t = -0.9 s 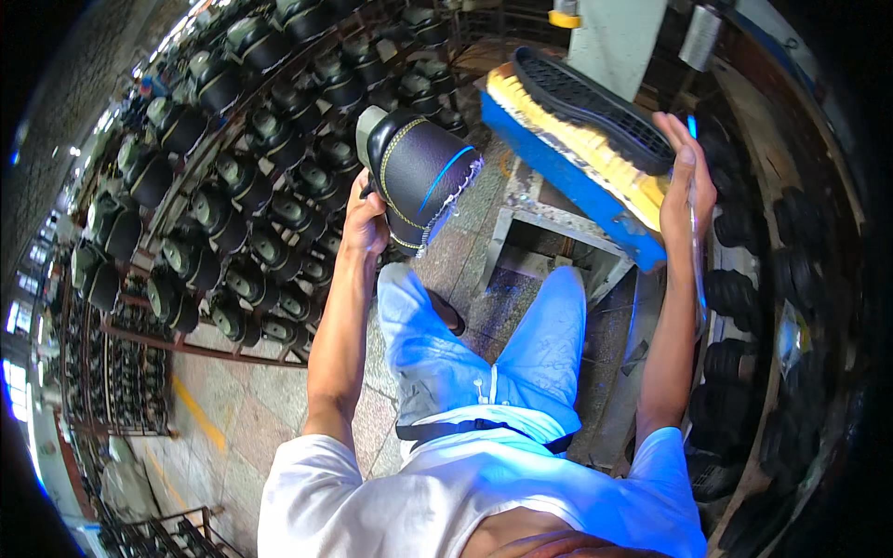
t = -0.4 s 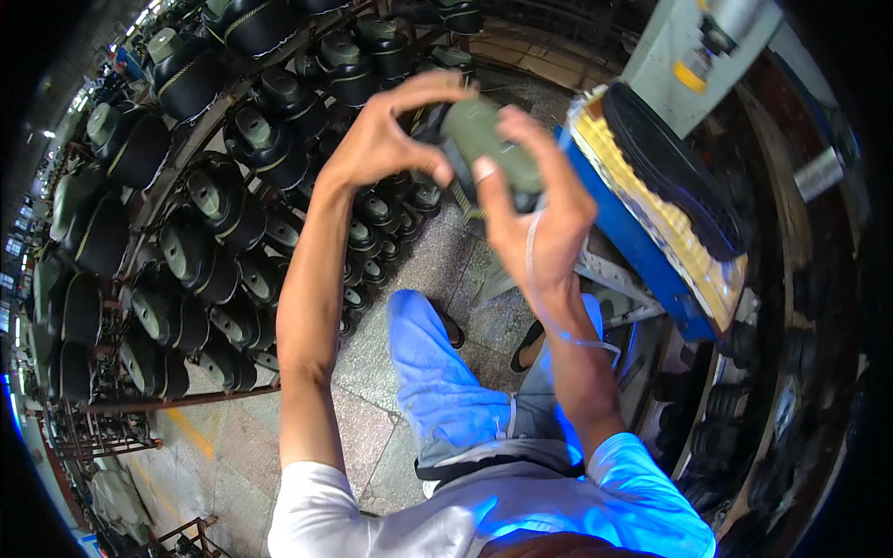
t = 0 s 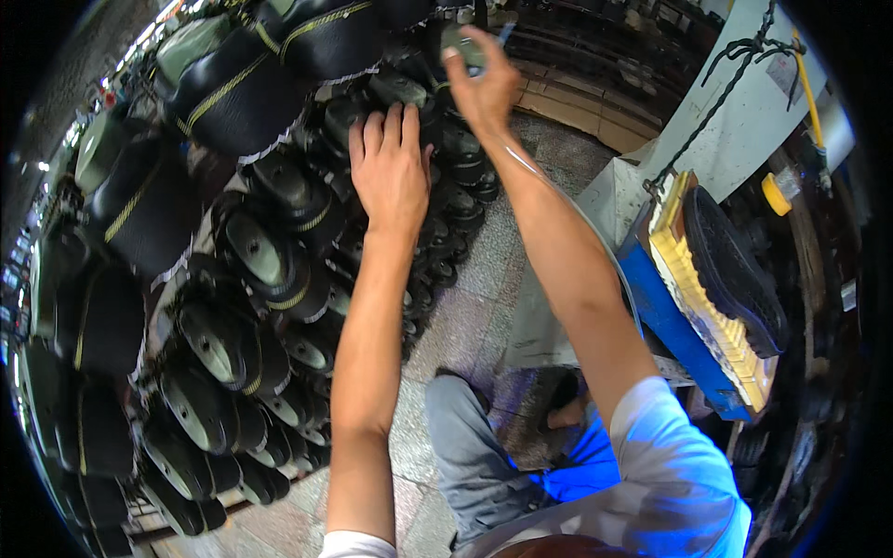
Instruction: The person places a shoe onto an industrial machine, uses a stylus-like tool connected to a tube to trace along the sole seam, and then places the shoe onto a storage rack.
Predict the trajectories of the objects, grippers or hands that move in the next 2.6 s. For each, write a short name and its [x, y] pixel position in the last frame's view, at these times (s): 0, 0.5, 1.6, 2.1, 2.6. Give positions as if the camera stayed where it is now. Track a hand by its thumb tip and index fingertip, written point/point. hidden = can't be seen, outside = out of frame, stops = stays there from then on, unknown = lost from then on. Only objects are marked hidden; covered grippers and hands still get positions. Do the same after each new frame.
black shoe upper on green last: [357, 133] [350, 136] [697, 305] [744, 261] [741, 262]
stylus tool with clear tube: [500, 45] hidden [806, 359] [771, 317] [774, 305]
left hand: [426, 147]/[410, 104] [417, 146]/[408, 107] [629, 369]/[671, 268] [693, 289]/[687, 179] [705, 276]/[716, 191]
right hand: [450, 54]/[466, 35] outside [759, 375]/[794, 325] [745, 322]/[751, 274] [747, 309]/[751, 264]

